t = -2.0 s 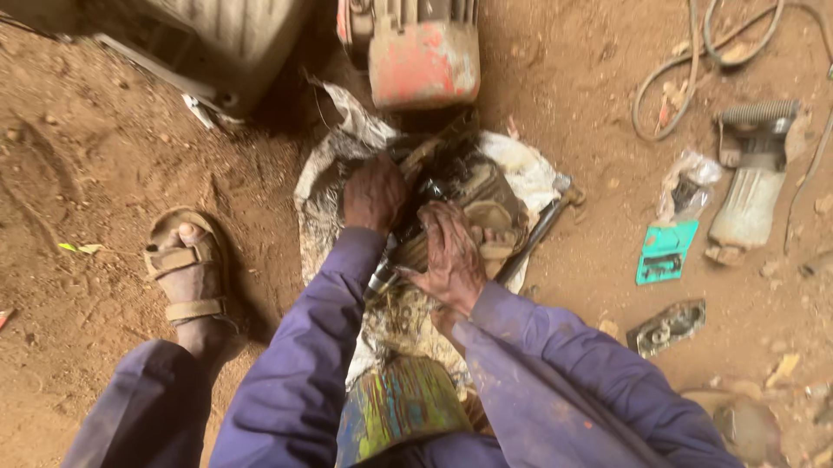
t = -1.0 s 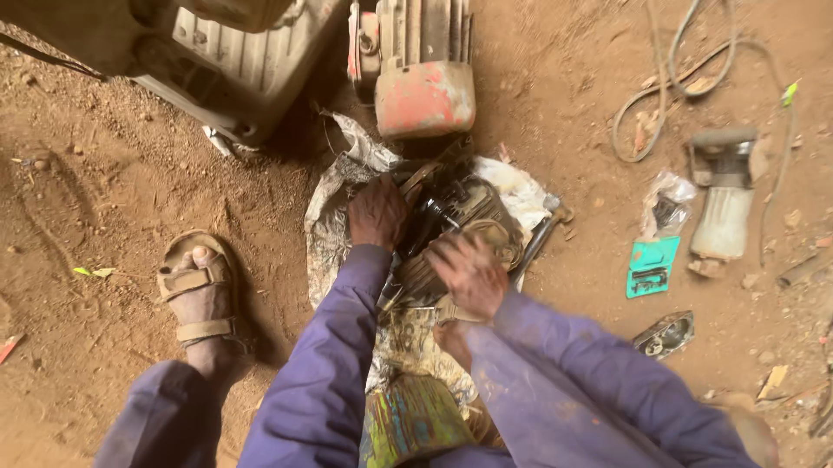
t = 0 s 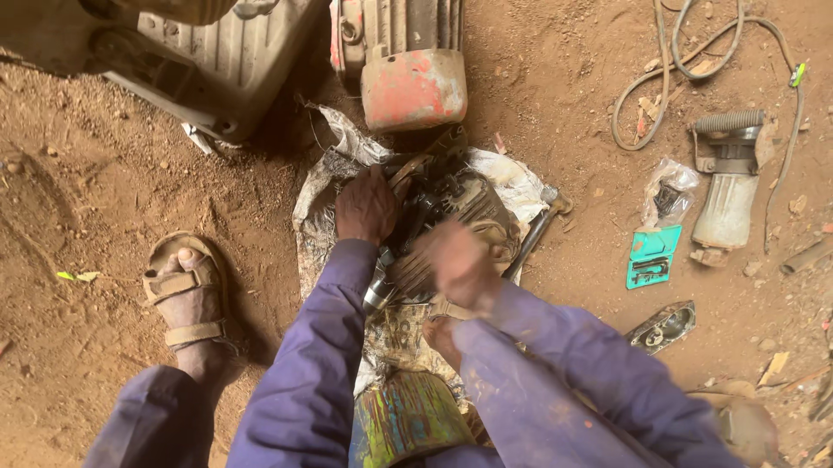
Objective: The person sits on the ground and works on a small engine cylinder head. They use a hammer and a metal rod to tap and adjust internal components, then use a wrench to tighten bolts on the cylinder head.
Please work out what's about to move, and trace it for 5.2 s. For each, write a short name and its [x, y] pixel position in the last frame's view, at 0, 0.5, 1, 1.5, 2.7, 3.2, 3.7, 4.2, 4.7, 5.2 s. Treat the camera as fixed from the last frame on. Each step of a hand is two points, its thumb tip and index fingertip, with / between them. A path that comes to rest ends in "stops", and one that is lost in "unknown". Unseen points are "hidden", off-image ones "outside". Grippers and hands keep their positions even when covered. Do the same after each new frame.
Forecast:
right hand: [428, 256]/[420, 244] [476, 182]/[474, 183] [479, 184]/[478, 187] [473, 185]/[470, 179] [461, 204]/[466, 195] [424, 265]/[420, 241] [432, 271]/[430, 257] [427, 267]/[420, 251] [475, 205]/[467, 199] [475, 190]/[475, 194]

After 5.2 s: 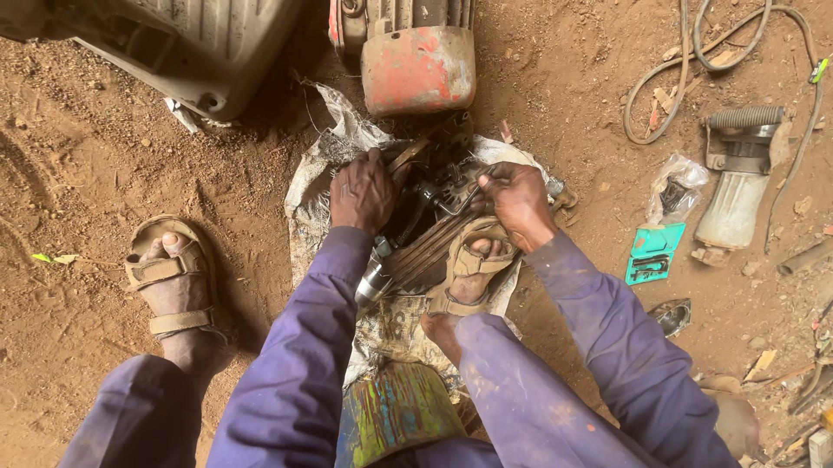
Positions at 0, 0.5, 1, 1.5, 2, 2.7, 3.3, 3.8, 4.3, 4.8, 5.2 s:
L-shaped metal socket wrench: [452, 212] [452, 210] [445, 209] [447, 192] [429, 181] [436, 180] [428, 192] [432, 201] [453, 195] [448, 204] [448, 204]
left hand: [404, 164]/[376, 165] [403, 164]/[375, 168] [402, 165]/[374, 171] [403, 151]/[381, 149] [403, 146]/[380, 142] [400, 142]/[381, 134] [386, 160]/[375, 156] [397, 162]/[371, 162] [397, 162]/[372, 159] [395, 163]/[370, 159] [397, 160]/[370, 165]
right hand: [479, 177]/[479, 182] [474, 177]/[472, 177] [467, 175]/[463, 172] [460, 158]/[461, 155] [426, 204]/[417, 183] [429, 212]/[419, 192] [432, 231]/[424, 216] [431, 239]/[428, 230] [475, 182]/[493, 139] [459, 191]/[469, 159] [458, 188]/[469, 157]

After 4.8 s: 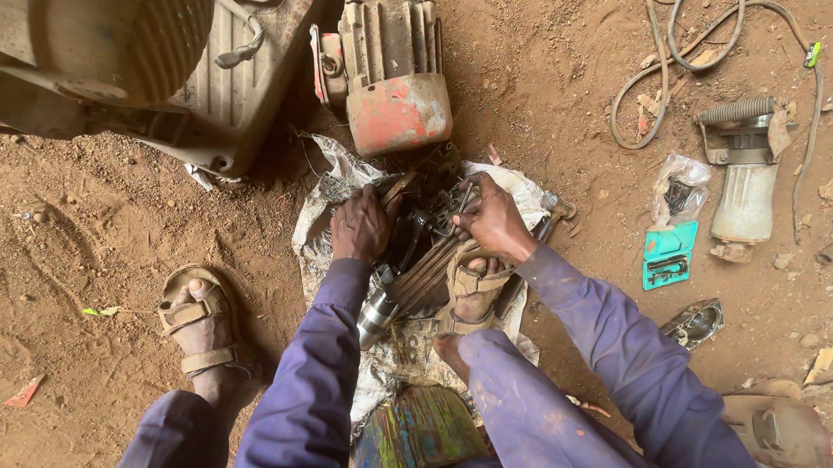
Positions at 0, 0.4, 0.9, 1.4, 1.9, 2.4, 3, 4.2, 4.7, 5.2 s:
L-shaped metal socket wrench: [448, 231] [448, 231] [448, 232] [442, 233] [440, 232] [440, 229] [435, 227] [438, 214] [421, 217] [425, 206]
left hand: [395, 199]/[373, 197] [397, 196]/[373, 202] [397, 197]/[374, 202] [396, 196]/[373, 203] [396, 196]/[373, 199] [396, 195]/[373, 197] [399, 192]/[376, 195] [405, 183]/[386, 180] [395, 175]/[368, 178] [394, 172]/[370, 172]
right hand: [457, 218]/[464, 188] [456, 215]/[464, 185] [459, 218]/[468, 201] [462, 217]/[467, 195] [456, 211]/[454, 187] [454, 202]/[460, 209] [450, 211]/[446, 214] [443, 271]/[423, 236] [417, 247]/[404, 229] [422, 247]/[412, 230]

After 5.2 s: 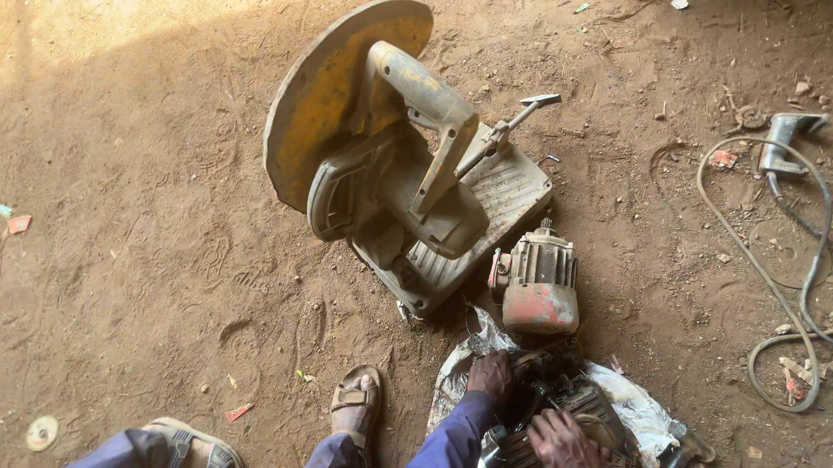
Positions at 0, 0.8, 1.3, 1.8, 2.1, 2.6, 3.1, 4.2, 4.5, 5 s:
L-shaped metal socket wrench: [547, 400] [547, 402] [538, 412] [564, 419] [565, 425] [561, 430] stops
left hand: [527, 359]/[507, 355] [514, 358]/[507, 361] [521, 377]/[502, 372] [522, 380]/[501, 375] [524, 379]/[502, 375] [522, 381]/[500, 377] [521, 380]/[499, 378] [521, 380]/[498, 380] [520, 380]/[497, 377] [520, 380]/[496, 366]
right hand: [537, 440]/[530, 419] [545, 440]/[537, 428] [547, 454]/[542, 442] [571, 419]/[578, 412] [578, 415]/[590, 388] [574, 416]/[588, 401] [574, 413]/[576, 401] [575, 414]/[580, 410] [581, 419]/[589, 414] [578, 419]/[590, 414]

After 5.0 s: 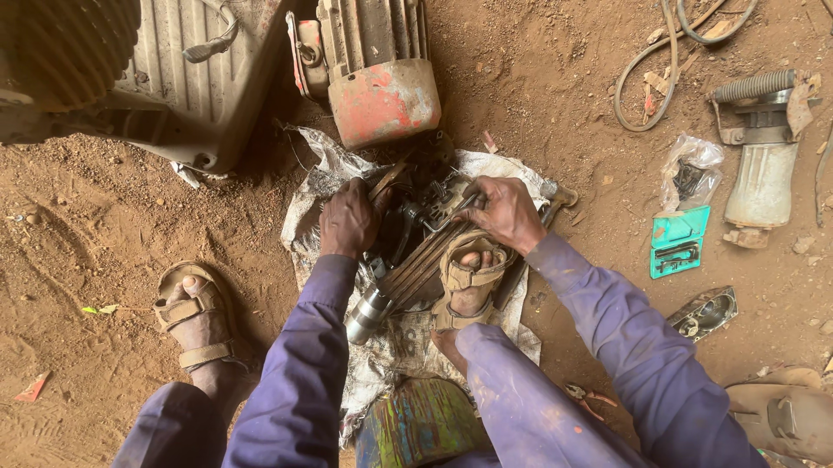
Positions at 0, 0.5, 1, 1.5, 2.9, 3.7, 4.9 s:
L-shaped metal socket wrench: [437, 229] [436, 217] [434, 206] hidden [442, 209] [417, 210] [430, 230]
left hand: [387, 190]/[358, 180] [376, 185]/[360, 181] [387, 175]/[368, 180] [377, 184]/[369, 175] [394, 172]/[368, 183] [398, 174]/[368, 194] [389, 179]/[364, 194]
right hand: [455, 212]/[467, 201] [461, 196]/[483, 159] [454, 175]/[461, 188] [452, 191]/[468, 189] [446, 188]/[462, 172] [392, 268]/[379, 231] [430, 294]/[406, 255]

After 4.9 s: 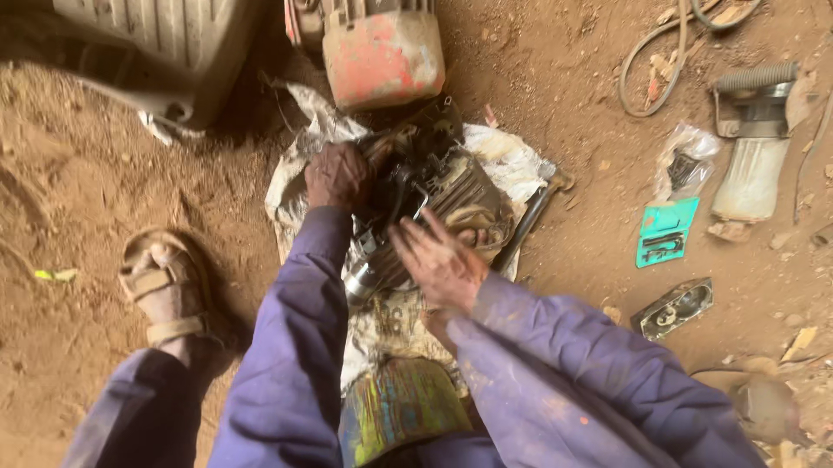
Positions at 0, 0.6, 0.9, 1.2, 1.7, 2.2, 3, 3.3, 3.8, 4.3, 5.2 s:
L-shaped metal socket wrench: [422, 205] [413, 216] [418, 202] [418, 202] [423, 206] [427, 205] [418, 196] [416, 196] [415, 202] [442, 198] [440, 198]
left hand: [382, 150]/[354, 164] [387, 138]/[360, 153] [398, 127]/[360, 136] [396, 125]/[362, 132] [395, 134]/[367, 145] [379, 132]/[367, 156] [387, 134]/[367, 142] [395, 141]/[368, 151] [399, 145]/[372, 155] [395, 146]/[367, 166] [395, 153]/[366, 170]
right hand: [419, 272]/[396, 230] [398, 230]/[419, 205] [425, 290]/[434, 271] [534, 277]/[547, 274] [394, 222]/[416, 225] [401, 225]/[422, 226] [433, 222]/[420, 215] [427, 232]/[413, 219] [443, 211]/[430, 205] [465, 167]/[465, 165] [463, 172]/[464, 170]

